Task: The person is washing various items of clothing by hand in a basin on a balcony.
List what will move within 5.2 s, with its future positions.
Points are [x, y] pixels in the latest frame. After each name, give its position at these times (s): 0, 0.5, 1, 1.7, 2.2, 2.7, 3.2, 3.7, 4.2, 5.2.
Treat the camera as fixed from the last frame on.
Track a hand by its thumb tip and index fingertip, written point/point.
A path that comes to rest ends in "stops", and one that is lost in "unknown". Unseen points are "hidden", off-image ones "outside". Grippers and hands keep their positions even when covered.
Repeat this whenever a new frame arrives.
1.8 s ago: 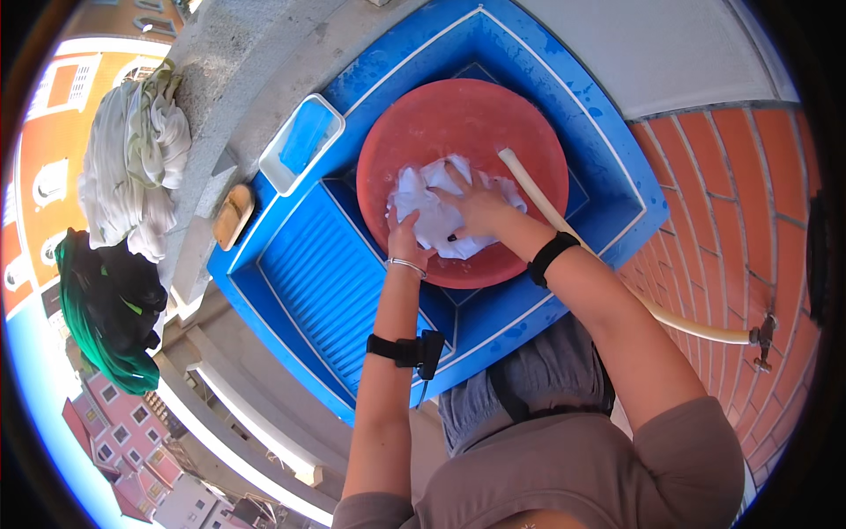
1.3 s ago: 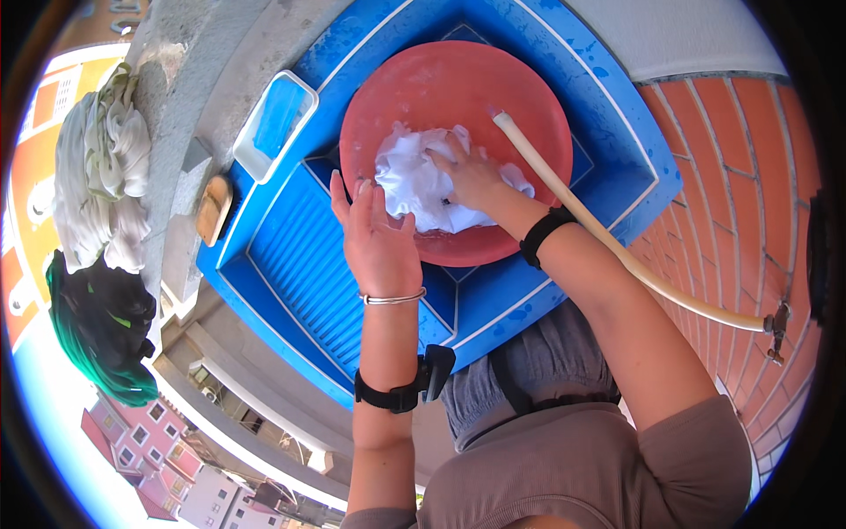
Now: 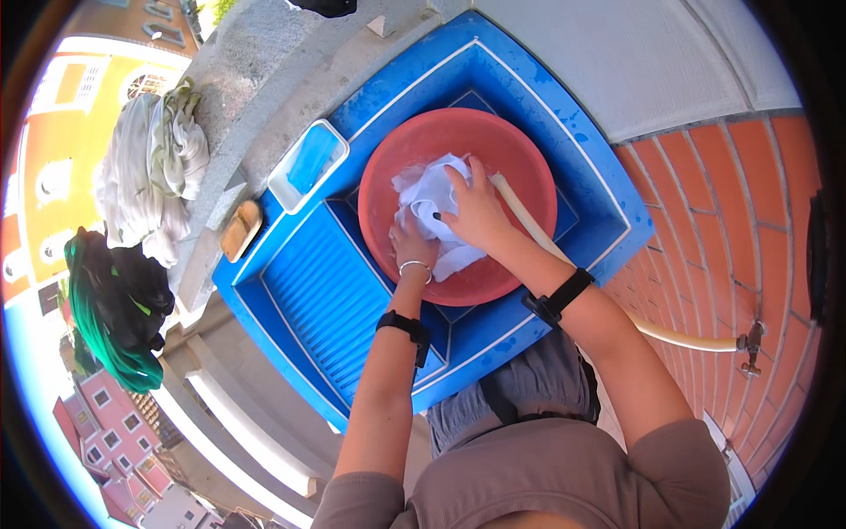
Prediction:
white garment: [436, 212] [440, 204] [429, 221] [372, 302] [439, 213] [434, 225] [402, 255] [422, 220] [425, 219] [434, 232]
left hand: [435, 235]/[407, 206] [430, 242]/[408, 221] [390, 238]/[396, 244] [267, 276]/[298, 246] [431, 229]/[423, 210] [397, 228]/[408, 211] [326, 276]/[356, 234] [401, 232]/[388, 212] [426, 249]/[390, 207] [444, 254]/[419, 234]
right hand: [450, 210]/[452, 163] [455, 210]/[458, 188] [477, 206]/[475, 187] [523, 186]/[470, 148] [464, 215]/[439, 196] [470, 194]/[466, 188] [492, 181]/[451, 162] [443, 226]/[431, 211] [446, 214]/[431, 205] [451, 185]/[423, 183]

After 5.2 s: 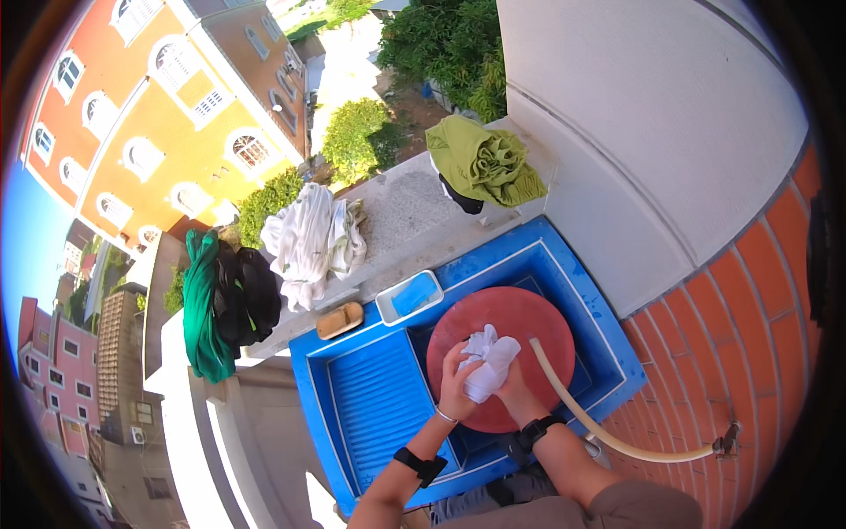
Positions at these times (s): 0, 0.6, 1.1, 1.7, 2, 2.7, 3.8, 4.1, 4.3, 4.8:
white garment: [488, 362] [478, 360] [470, 383] [487, 350] [402, 202] [379, 207] stops
olive green garment: [485, 161] [485, 161] [485, 161] [485, 161] [485, 161] [478, 144] [495, 363] [487, 375] [477, 370] [497, 362]
left hand: [491, 376]/[481, 357] [463, 344]/[479, 342] [468, 356]/[478, 355] [465, 354]/[468, 328] [391, 243]/[364, 207] [422, 267]/[402, 225] [482, 381]/[472, 372] [462, 358]/[458, 358] [439, 354]/[437, 350] [448, 362]/[449, 353]
right hand: [504, 338]/[486, 332] [488, 365]/[481, 342] [473, 388]/[468, 374] [521, 312]/[494, 327] [511, 324]/[495, 318] [508, 167]/[507, 137] [504, 379]/[499, 350] [512, 368]/[510, 353] [511, 345]/[504, 339] [451, 362]/[445, 338]

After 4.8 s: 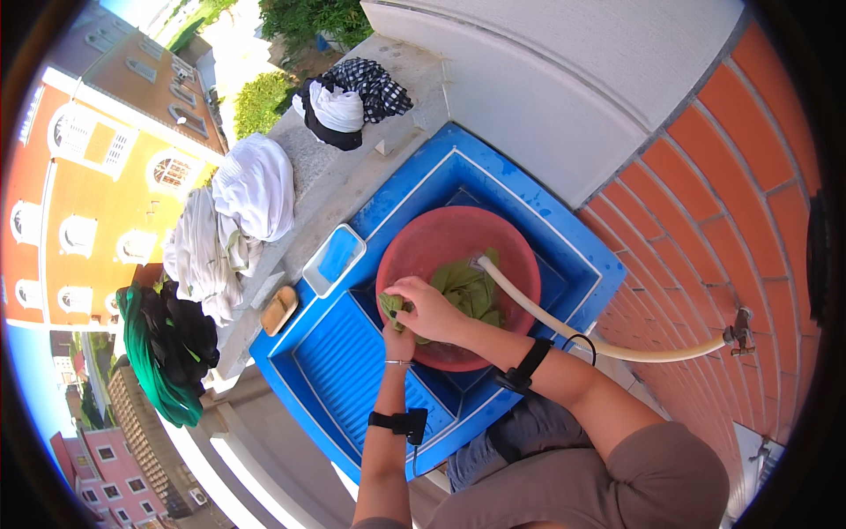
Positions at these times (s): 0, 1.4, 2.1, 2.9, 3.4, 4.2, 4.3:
olive green garment: [456, 294] [462, 321] [460, 309] [468, 291] [457, 303] stops
left hand: [406, 310]/[405, 299] [427, 301]/[424, 293] [418, 300]/[435, 294] [402, 298]/[428, 288] [411, 297]/[427, 299] [402, 289]/[422, 281] [402, 291]/[424, 283]
right hand: [403, 312]/[388, 289] [450, 293]/[454, 272] [433, 287]/[441, 270] [417, 336]/[423, 319] [431, 284]/[438, 273] [433, 321]/[437, 303] [427, 328]/[432, 312]

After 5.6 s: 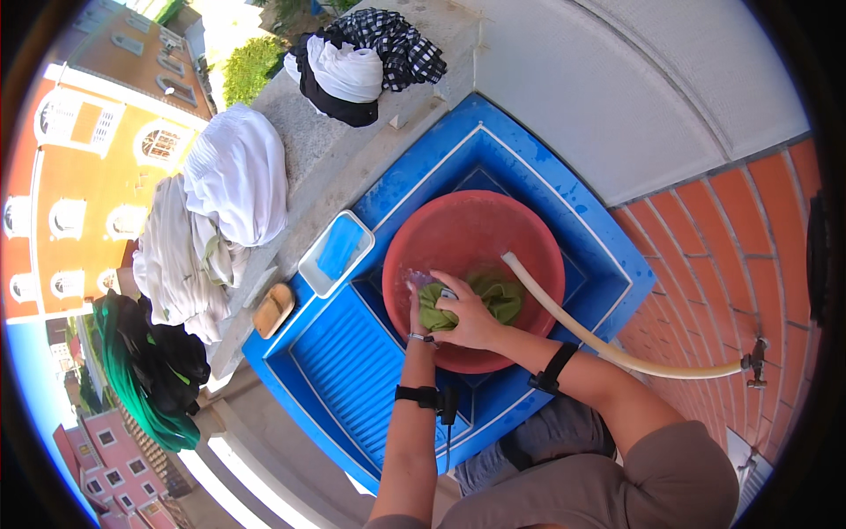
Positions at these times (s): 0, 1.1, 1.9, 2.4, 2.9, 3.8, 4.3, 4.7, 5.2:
olive green garment: [463, 300] [442, 277] [443, 290] [443, 283] [437, 279] [436, 286] [447, 288] [444, 274] [443, 300]
left hand: [412, 286]/[436, 278] [445, 311]/[417, 300] [432, 295]/[446, 289] [428, 299]/[427, 303] [423, 292]/[443, 284] [402, 288]/[430, 278] [423, 288]/[442, 279] [454, 303]/[456, 278] [457, 327]/[449, 301]
right hand: [439, 328]/[443, 309] [482, 303]/[491, 255] [449, 272]/[459, 262] [467, 287]/[475, 255] [427, 312]/[437, 304] [446, 323]/[444, 296] [448, 290]/[457, 282] [488, 293]/[485, 282] [471, 293]/[467, 257]

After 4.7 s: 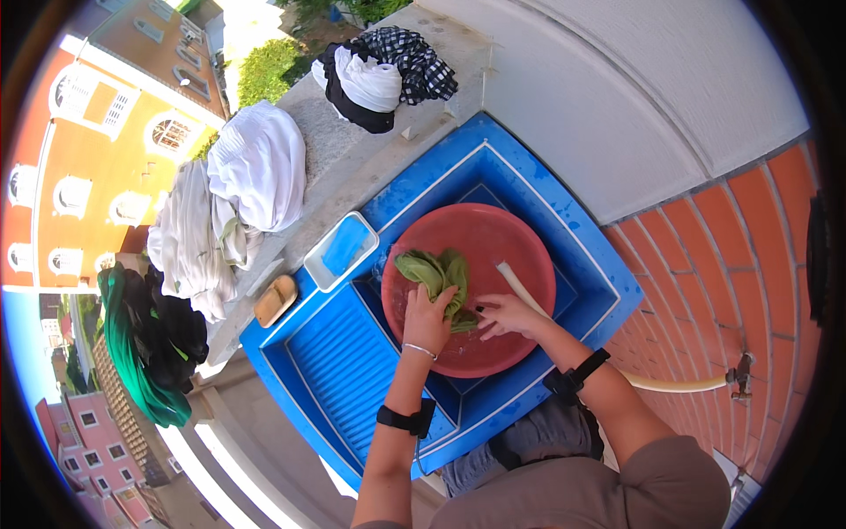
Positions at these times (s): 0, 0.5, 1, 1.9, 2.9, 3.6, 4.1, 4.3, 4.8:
olive green garment: [438, 280] [435, 309] [451, 310] [450, 293] [420, 308] [429, 293] [442, 306] [442, 310] [434, 322]
left hand: [445, 308]/[449, 285] [447, 335]/[440, 309] [429, 315]/[415, 293] [426, 312]/[432, 308] [369, 335]/[353, 321] [414, 298]/[435, 299] [417, 302]/[432, 294] [414, 327]/[413, 316] [399, 294]/[425, 295]
right hand: [479, 302]/[476, 293] [462, 303]/[460, 269] [468, 302]/[473, 282] [439, 341]/[446, 328] [486, 268]/[490, 248] [448, 310]/[447, 294] [438, 292]/[446, 290] [455, 275]/[463, 251] [438, 322]/[446, 312]

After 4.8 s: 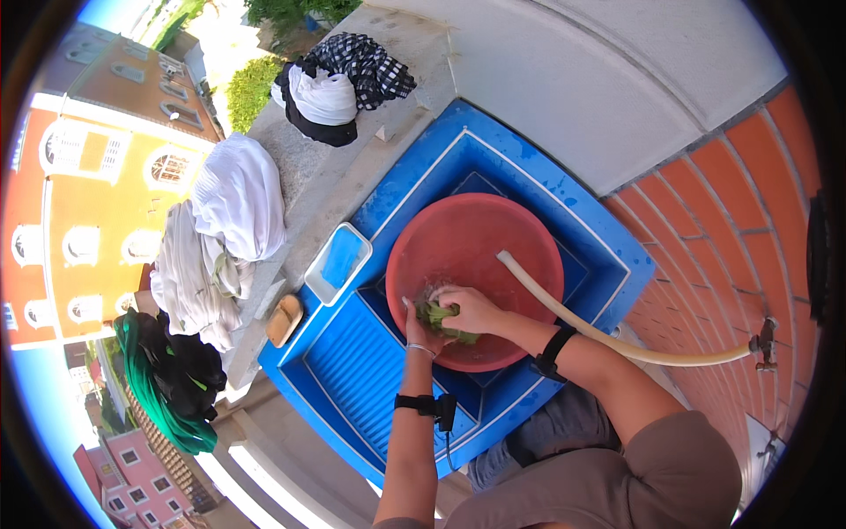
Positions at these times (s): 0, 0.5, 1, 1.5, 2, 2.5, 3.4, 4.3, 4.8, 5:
olive green garment: [444, 319] [440, 324] [435, 305] [444, 309] [443, 305] [449, 301] [438, 305] [428, 311] [443, 304] [447, 309]
left hand: [406, 295]/[434, 291] [422, 301]/[442, 290] [408, 318]/[403, 317] [405, 312]/[428, 300] [412, 313]/[425, 302] [415, 297]/[424, 298] [415, 319]/[426, 313] [406, 302]/[427, 288] [408, 318]/[413, 316] [414, 309]/[411, 306]
right hand: [447, 319]/[454, 308] [437, 306]/[442, 300] [462, 298]/[460, 270] [428, 341]/[419, 324] [446, 279]/[447, 259] [461, 300]/[455, 273] [460, 286]/[459, 252] [423, 339]/[426, 318] [464, 290]/[455, 249] [465, 297]/[460, 265]

